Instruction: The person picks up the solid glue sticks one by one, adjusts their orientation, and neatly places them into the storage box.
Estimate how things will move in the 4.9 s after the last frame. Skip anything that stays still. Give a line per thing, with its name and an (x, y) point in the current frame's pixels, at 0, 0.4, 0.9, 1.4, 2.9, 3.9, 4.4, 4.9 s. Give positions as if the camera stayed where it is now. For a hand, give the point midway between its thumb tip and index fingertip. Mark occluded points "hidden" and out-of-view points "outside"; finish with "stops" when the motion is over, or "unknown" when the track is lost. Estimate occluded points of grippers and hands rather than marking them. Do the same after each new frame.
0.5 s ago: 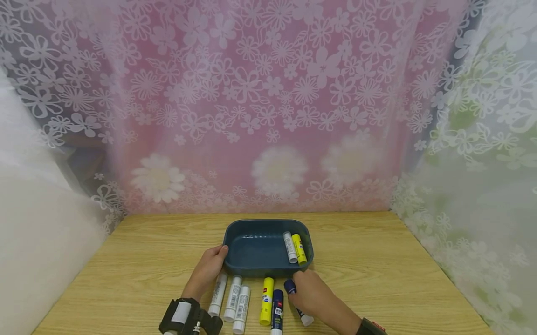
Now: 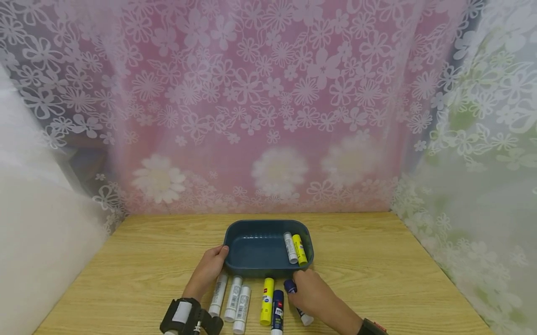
slim navy glue stick: (298, 302) (297, 300) (295, 292) (294, 274) (291, 247) (283, 247) stops
right hand: (295, 289) (294, 289) (291, 284) (292, 267) (288, 240) (281, 238) stops

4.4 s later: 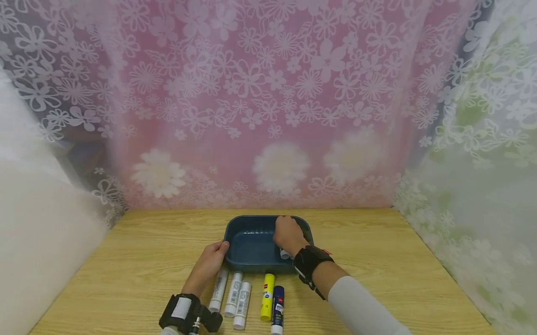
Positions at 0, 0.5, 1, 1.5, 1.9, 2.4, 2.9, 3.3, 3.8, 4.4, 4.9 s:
right hand: (281, 233) (281, 235) (281, 236) (281, 235) (282, 236) (282, 237) (283, 237) (284, 234) (284, 223) (281, 229) (282, 243)

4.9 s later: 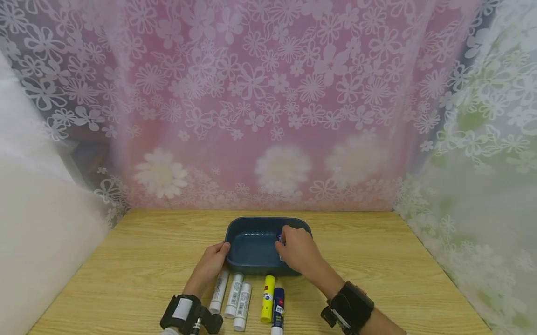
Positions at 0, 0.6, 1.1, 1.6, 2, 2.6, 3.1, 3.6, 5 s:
thick navy glue stick with red logo: (278, 312) (278, 312) (278, 312) (278, 312) (282, 310) (291, 304) (295, 302) (297, 302) (296, 296)
right hand: (284, 245) (283, 278) (285, 297) (284, 303) (285, 302) (291, 300) (294, 298) (296, 298) (295, 291)

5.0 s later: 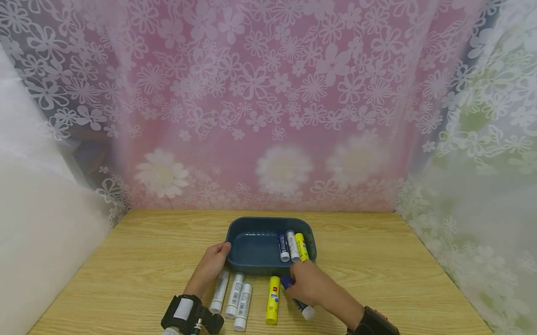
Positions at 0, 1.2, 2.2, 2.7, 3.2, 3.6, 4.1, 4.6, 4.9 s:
thick navy glue stick with red logo: (297, 297) (292, 254) (281, 237) (277, 236) (277, 240) stops
right hand: (296, 291) (289, 248) (283, 235) (280, 231) (278, 234) stops

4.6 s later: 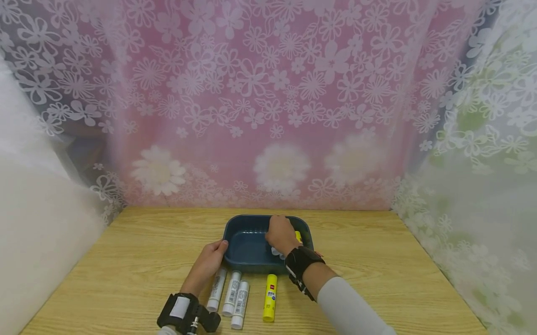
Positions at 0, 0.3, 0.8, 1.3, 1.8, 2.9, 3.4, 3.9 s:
right hand: (273, 232) (273, 231) (273, 236) (272, 236) (272, 235) (272, 233) (279, 222) (293, 209)

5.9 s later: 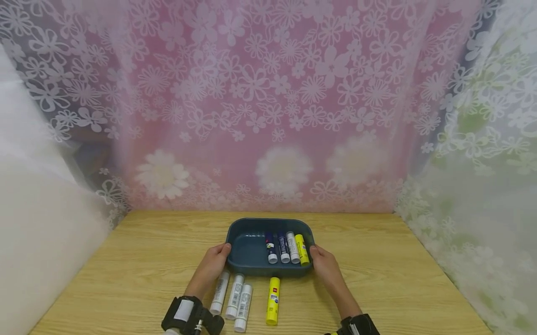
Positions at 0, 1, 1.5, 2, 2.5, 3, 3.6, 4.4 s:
left hand: (233, 242) (234, 243) (235, 244) (235, 246) (224, 245) (224, 265) (227, 286) (224, 283)

